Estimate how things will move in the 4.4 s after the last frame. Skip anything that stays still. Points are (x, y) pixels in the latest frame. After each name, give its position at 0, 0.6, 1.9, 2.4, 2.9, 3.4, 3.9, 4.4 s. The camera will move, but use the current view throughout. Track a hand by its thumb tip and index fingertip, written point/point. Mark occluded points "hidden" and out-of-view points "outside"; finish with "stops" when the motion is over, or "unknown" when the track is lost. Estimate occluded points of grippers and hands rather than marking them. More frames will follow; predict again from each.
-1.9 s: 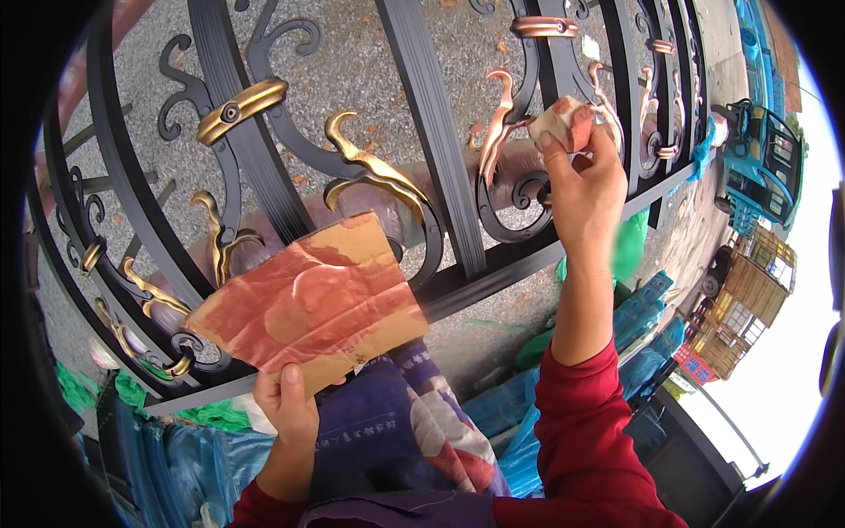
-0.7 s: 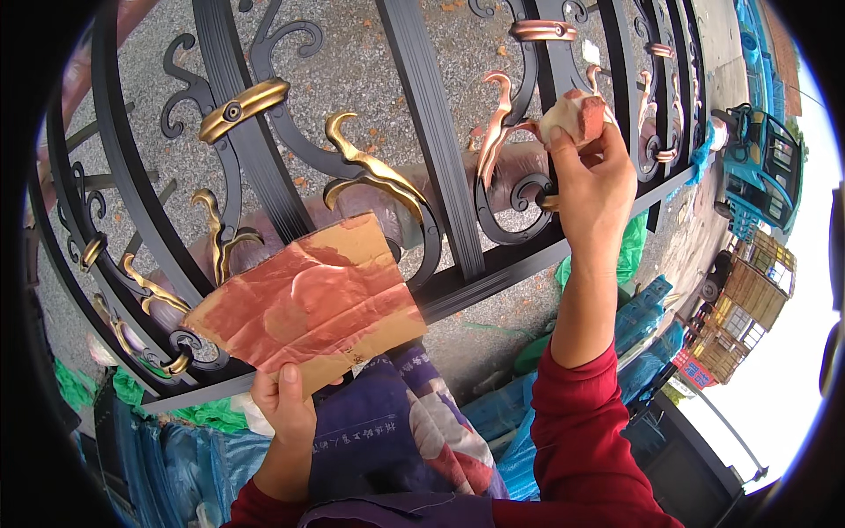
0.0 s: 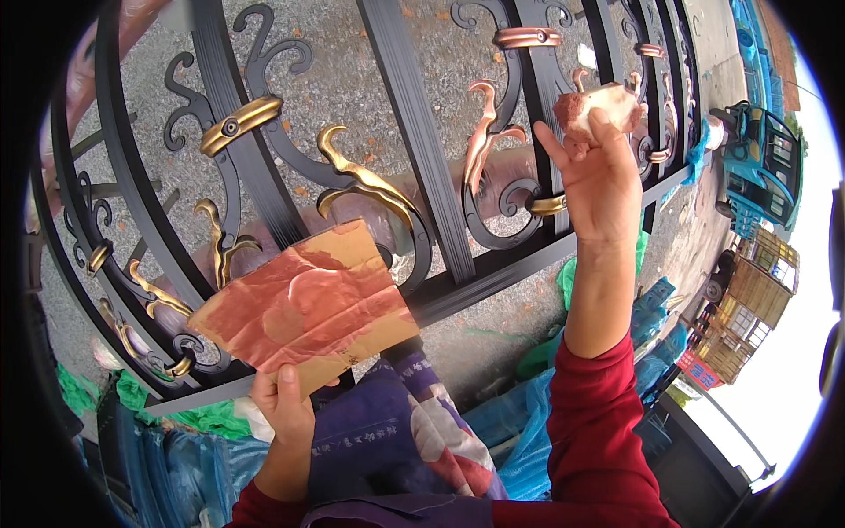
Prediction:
cardboard piece coated in copper paint: (309, 312) (284, 301) (56, 270) (109, 207) (111, 104) (148, 25) (145, 37) (146, 34)
small paint-stained sponge: (597, 112) (565, 282) (57, 333) (110, 213) (372, 224) (501, 100) (530, 85) (573, 70)
left hand: (281, 369)/(289, 364) (268, 367)/(282, 353) (74, 339)/(84, 323) (113, 286)/(126, 268) (90, 189)/(107, 175) (109, 97)/(127, 85) (105, 103)/(121, 90) (102, 104)/(122, 93)
right hand: (600, 117)/(592, 102) (556, 306)/(565, 278) (81, 366)/(51, 328) (111, 235)/(110, 204) (346, 246)/(367, 220) (505, 120)/(509, 92) (537, 110)/(545, 89) (557, 80)/(574, 80)

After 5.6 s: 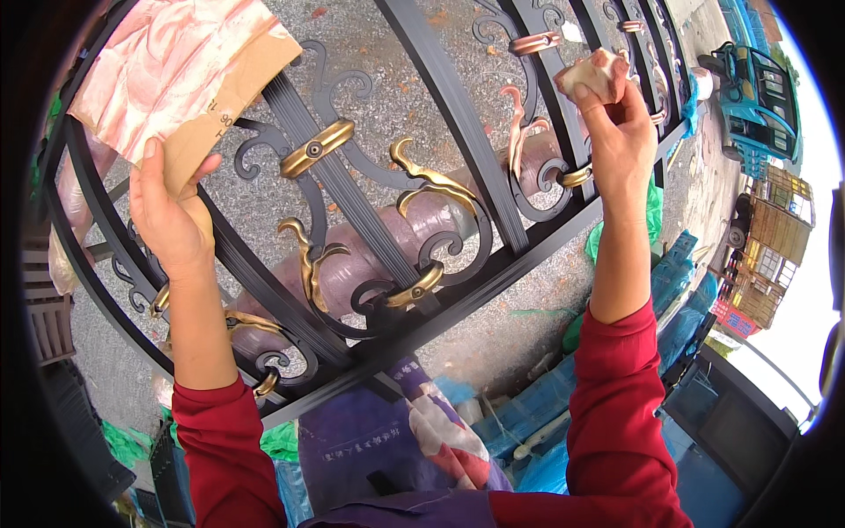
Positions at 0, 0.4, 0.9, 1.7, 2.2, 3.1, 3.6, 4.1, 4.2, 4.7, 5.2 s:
cardboard piece coated in copper paint: (182, 79) (186, 74) (183, 77) (183, 71) (175, 75) (478, 219) (515, 216) (448, 212) (424, 221) stops
small paint-stained sponge: (590, 78) (557, 139) (552, 162) (553, 153) (630, 187) (581, 282) (553, 244) (584, 229) (623, 207) (613, 172) (565, 185)
left hand: (150, 145)/(161, 135) (150, 144)/(161, 134) (149, 146)/(159, 135) (148, 144)/(160, 132) (139, 146)/(152, 138) (440, 288)/(451, 288) (489, 284)/(485, 268) (432, 286)/(438, 280) (405, 293)/(414, 287) (394, 299)/(404, 291) (400, 298)/(408, 292)
right hand: (575, 94)/(585, 87) (554, 150)/(568, 144) (542, 181)/(551, 162) (543, 174)/(553, 162) (619, 190)/(626, 180) (556, 291)/(579, 270) (540, 258)/(561, 234) (572, 241)/(588, 225) (601, 215)/(613, 206) (593, 190)/(609, 178) (573, 193)/(585, 181)

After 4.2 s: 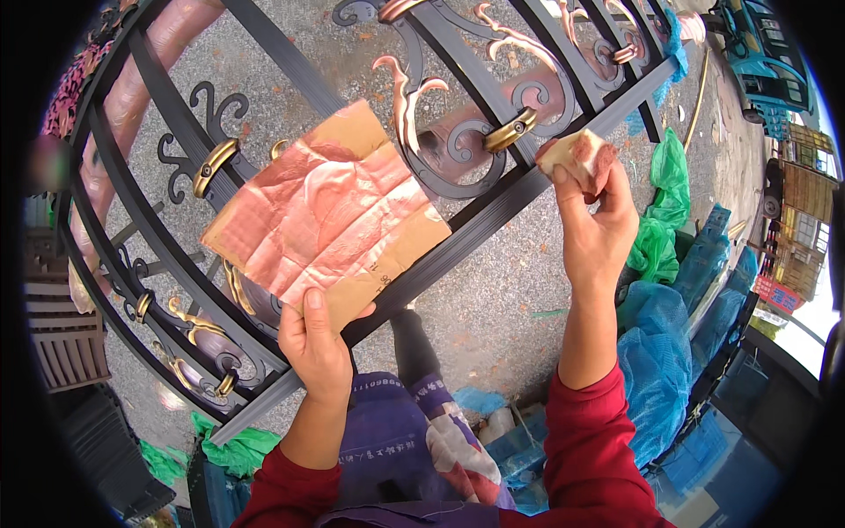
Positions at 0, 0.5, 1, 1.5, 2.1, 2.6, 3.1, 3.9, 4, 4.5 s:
small paint-stained sponge: (576, 160) (557, 120) (497, 150) (547, 132) (531, 135) (551, 103) (580, 95) (527, 106) (545, 98) (557, 110)
left hand: (311, 292)/(328, 287) (306, 299)/(322, 292) (312, 299)/(326, 293) (310, 299)/(324, 297) (304, 298)/(319, 294) (300, 297)/(316, 295) (298, 298)/(313, 295) stops
right hand: (547, 176)/(563, 161) (537, 148)/(553, 129) (511, 158)/(518, 139) (538, 147)/(548, 129) (539, 147)/(545, 123) (546, 126)/(561, 107) (569, 108)/(578, 94) (526, 125)/(533, 102) (542, 116)/(550, 93) (555, 118)/(559, 95)

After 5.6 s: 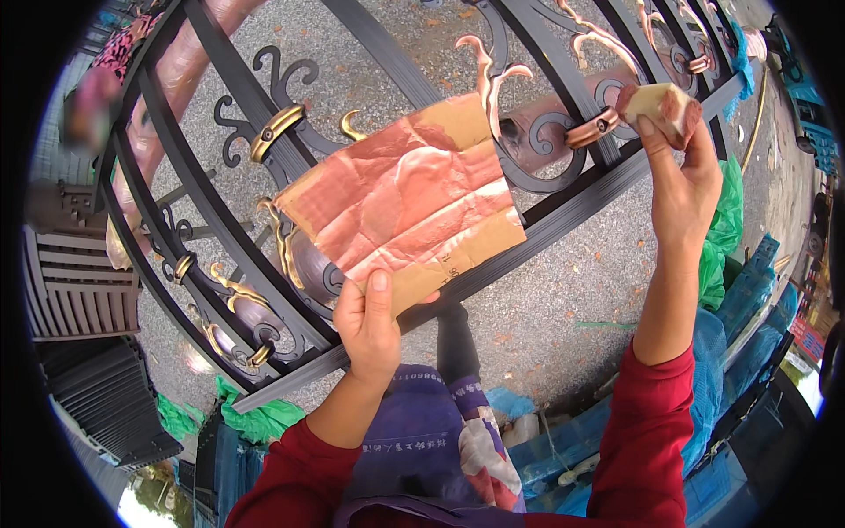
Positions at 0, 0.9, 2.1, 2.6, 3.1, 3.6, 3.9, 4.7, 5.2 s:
cardboard piece coated in copper paint: (409, 205) (416, 197) (381, 203) (382, 204) (385, 206) (387, 202) (387, 201) (385, 202) (379, 206)
small paint-stained sponge: (657, 111) (430, 256) (644, 129) (616, 136) (645, 128) (613, 152) (653, 132) (626, 108) (629, 111)
left hand: (374, 278)/(394, 271) (393, 279)/(406, 255) (348, 284)/(363, 279) (347, 284)/(364, 279) (354, 286)/(369, 277) (354, 286)/(372, 279) (359, 286)/(375, 276) (352, 284)/(369, 278) (346, 283)/(359, 276)
right hand: (633, 126)/(646, 106) (447, 252)/(434, 220) (643, 133)/(641, 110) (621, 155)/(625, 129) (629, 151)/(641, 127) (598, 164)/(617, 149) (629, 149)/(650, 137) (615, 134)/(629, 112) (625, 129)/(633, 110)

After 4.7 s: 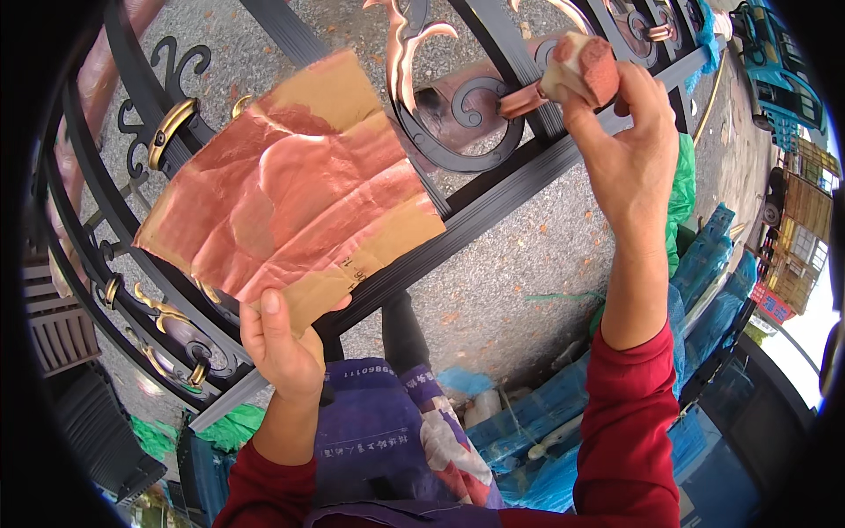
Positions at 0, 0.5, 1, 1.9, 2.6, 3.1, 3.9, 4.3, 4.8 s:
cardboard piece coated in copper paint: (293, 195) (289, 200) (285, 207) (286, 210) (288, 209) (294, 210) (195, 265) (80, 319) (78, 316)
small paint-stained sponge: (578, 73) (582, 77) (570, 57) (607, 65) (622, 82) (604, 70) (535, 186) hidden (55, 344)
left hand: (265, 295)/(284, 284) (259, 294)/(275, 283) (252, 292)/(268, 286) (256, 296)/(273, 285) (259, 297)/(276, 282) (264, 292)/(281, 286) (185, 342)/(204, 327) (93, 366)/(100, 354) (94, 355)/(98, 341)
right hand: (564, 102)/(582, 78) (576, 97)/(586, 77) (577, 74)/(585, 66) (595, 82)/(604, 72) (595, 97)/(610, 84) (577, 91)/(595, 90) (501, 217)/(525, 146) unknown

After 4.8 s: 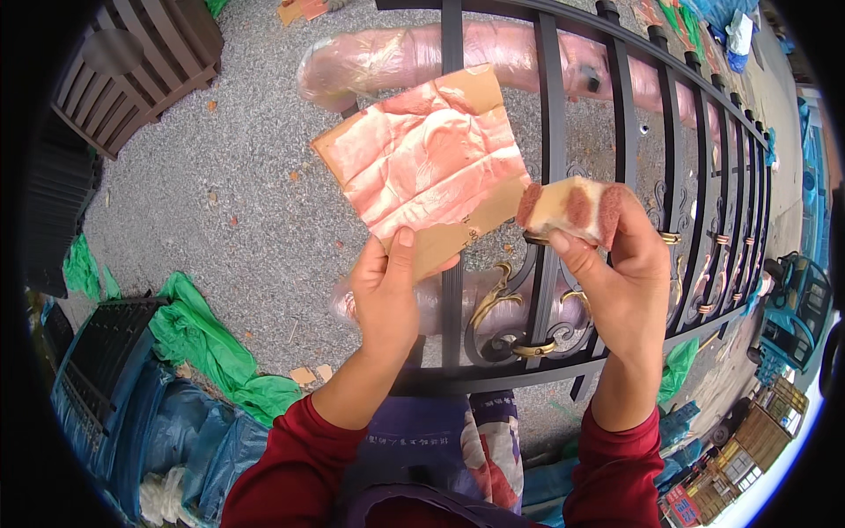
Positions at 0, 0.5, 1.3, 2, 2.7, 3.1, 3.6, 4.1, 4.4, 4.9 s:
cardboard piece coated in copper paint: (425, 168) (435, 171) (461, 174) (427, 91) (424, 90) (423, 90) (412, 84) (400, 81) (395, 82) (389, 80)
small paint-stained sponge: (569, 211) (491, 164) (512, 173) (653, 235) (651, 232) (653, 238) (677, 241) (687, 236) (685, 229) (661, 225)
left hand: (396, 231)/(418, 224) (416, 234)/(426, 218) (442, 241)/(450, 220) (395, 138)/(392, 134) (391, 132)/(389, 128) (389, 132)/(388, 129) (375, 131)/(379, 129) (366, 128)/(361, 127) (362, 128)/(361, 127) (359, 127)/(358, 126)
right hand: (549, 242)/(564, 211) (475, 186)/(490, 152) (499, 192)/(508, 167) (646, 247)/(658, 241) (647, 248)/(659, 239) (649, 249)/(661, 241) (667, 251)/(679, 246) (676, 244)/(685, 242) (676, 242)/(685, 238) (658, 240)/(670, 233)

